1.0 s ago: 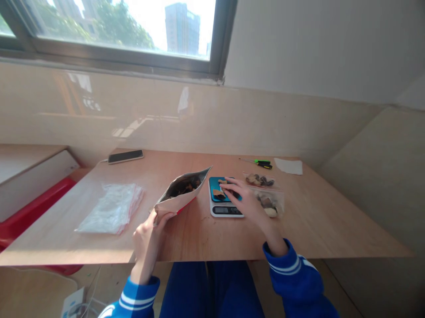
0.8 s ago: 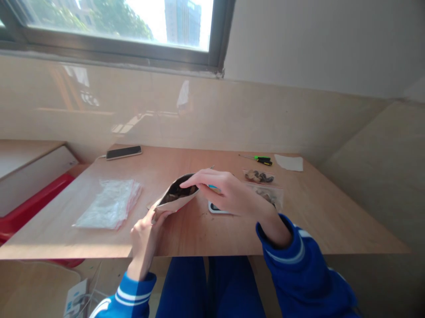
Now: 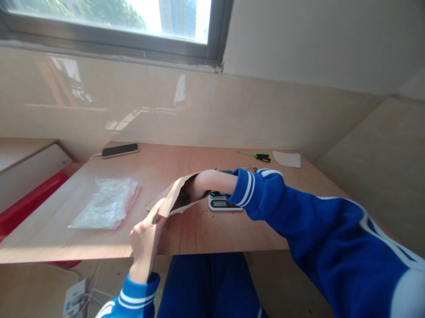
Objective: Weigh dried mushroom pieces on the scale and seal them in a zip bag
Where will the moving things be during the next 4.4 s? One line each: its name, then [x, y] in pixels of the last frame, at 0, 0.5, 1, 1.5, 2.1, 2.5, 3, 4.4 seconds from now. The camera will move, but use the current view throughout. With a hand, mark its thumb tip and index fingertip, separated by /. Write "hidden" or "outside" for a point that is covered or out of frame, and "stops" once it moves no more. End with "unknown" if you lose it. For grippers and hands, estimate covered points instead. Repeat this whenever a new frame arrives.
brown paper pouch with red label: [173, 197] [172, 200] [177, 202] [176, 187] [178, 191] [172, 198] [172, 199] [178, 190]
left hand: [163, 212]/[158, 208] [162, 216]/[160, 220] [161, 218]/[161, 216] [164, 210]/[157, 212] [164, 213]/[158, 214] stops

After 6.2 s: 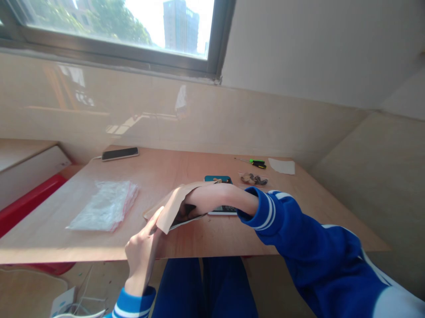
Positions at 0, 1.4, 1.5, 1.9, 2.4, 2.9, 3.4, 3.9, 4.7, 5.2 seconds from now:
brown paper pouch with red label: [172, 208] [166, 189] [165, 189] [164, 188] [163, 188] [164, 188] [163, 169] [168, 166] stops
clear zip bag: hidden hidden hidden hidden hidden hidden hidden [108, 204] [193, 197] [196, 214]
left hand: [159, 225]/[158, 215] [153, 220]/[153, 216] [153, 221]/[152, 216] [153, 218]/[153, 218] [153, 220]/[152, 217] [154, 219]/[151, 219] [157, 190]/[153, 196] [127, 203]/[128, 193] [202, 239]/[207, 219] [177, 224]/[180, 218]

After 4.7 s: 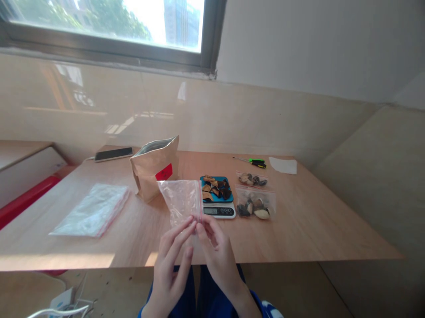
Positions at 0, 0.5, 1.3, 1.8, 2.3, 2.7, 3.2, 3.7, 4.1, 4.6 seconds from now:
clear zip bag: [182, 201] [185, 220] [175, 221] [178, 222] [184, 225] [191, 218] [189, 219] [188, 219] [192, 213] [186, 213]
dried mushroom pieces: [216, 188] [216, 188] [213, 189] [214, 187] [215, 186] [207, 188] [215, 186] [216, 184] [215, 172] [186, 204]
left hand: [190, 247]/[195, 226] [164, 230]/[167, 224] [161, 227]/[158, 221] [165, 225]/[163, 223] [172, 225]/[169, 224] [178, 217]/[176, 220] [175, 216]/[172, 220] [174, 217]/[171, 220] [180, 210]/[177, 211] [176, 206]/[173, 209]
right hand: [198, 226]/[189, 219] [202, 225]/[206, 229] [217, 190]/[216, 183] [221, 184]/[221, 179] [223, 180]/[223, 178] [205, 186]/[203, 172] [219, 185]/[220, 175] [222, 186]/[220, 180] [214, 175]/[214, 169] [190, 195]/[182, 186]

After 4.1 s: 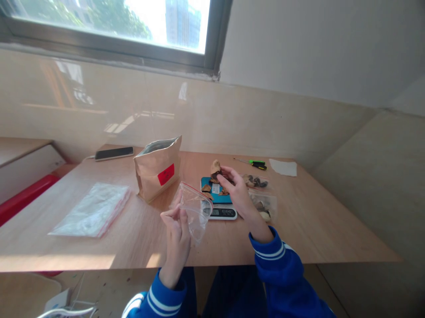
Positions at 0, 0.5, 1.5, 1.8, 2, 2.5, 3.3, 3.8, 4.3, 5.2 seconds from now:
clear zip bag: [195, 214] [189, 214] [189, 215] [190, 215] [188, 215] [190, 221] [209, 254] [204, 265] [215, 253] [219, 249]
dried mushroom pieces: [218, 173] [189, 205] [190, 207] [189, 211] [188, 211] [190, 218] [210, 267] [204, 282] [217, 263] [221, 260]
left hand: [182, 211]/[179, 212] [178, 206]/[175, 210] [178, 209]/[174, 212] [176, 211]/[172, 216] [175, 211]/[172, 215] [175, 217]/[171, 219] [182, 229]/[183, 222] [166, 233]/[170, 239] [183, 237]/[186, 228] [187, 225]/[186, 221]
right hand: [217, 176]/[217, 170] [193, 196]/[185, 186] [194, 200]/[189, 174] [214, 183]/[212, 175] [215, 180]/[213, 175] [215, 209]/[213, 192] [237, 242]/[226, 230] [240, 242]/[236, 243] [256, 229]/[239, 220] [261, 226]/[245, 227]

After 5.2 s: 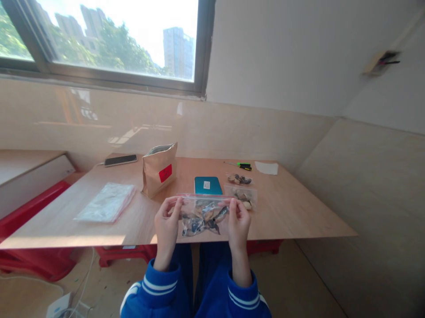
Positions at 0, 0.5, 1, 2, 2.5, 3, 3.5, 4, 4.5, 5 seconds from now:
clear zip bag: [205, 218] [200, 219] [198, 220] [197, 221] [199, 221] [198, 221] [198, 220] [199, 220] [202, 223] [240, 201]
dried mushroom pieces: [204, 220] [199, 220] [197, 220] [197, 224] [199, 224] [198, 224] [199, 223] [199, 223] [203, 226] [235, 203]
left hand: [181, 200]/[181, 202] [185, 203]/[185, 207] [183, 206]/[183, 206] [190, 209]/[190, 210] [195, 212]/[196, 211] [196, 213]/[197, 215] [199, 214]/[199, 212] [202, 214]/[201, 214] [190, 204]/[201, 212] [150, 187]/[159, 185]
right hand: [233, 200]/[224, 204] [222, 203]/[216, 205] [221, 204]/[218, 206] [215, 208]/[212, 209] [213, 210]/[210, 207] [208, 211]/[207, 212] [208, 210]/[206, 205] [204, 211]/[202, 212] [222, 201]/[215, 203] [243, 197]/[255, 191]

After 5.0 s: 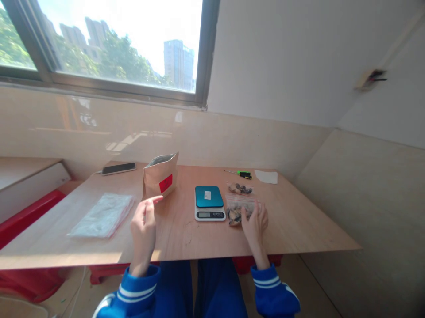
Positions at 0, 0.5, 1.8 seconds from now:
brown paper pouch with red label: [160, 178] [163, 180] [174, 203]
clear zip bag: [243, 213] [246, 203] [246, 203]
dried mushroom pieces: [238, 216] [245, 206] [245, 206]
left hand: [152, 200]/[160, 197] [163, 164]/[161, 163] [174, 205]/[176, 194]
right hand: [245, 207]/[256, 201] [225, 189]/[227, 181] [177, 207]/[169, 205]

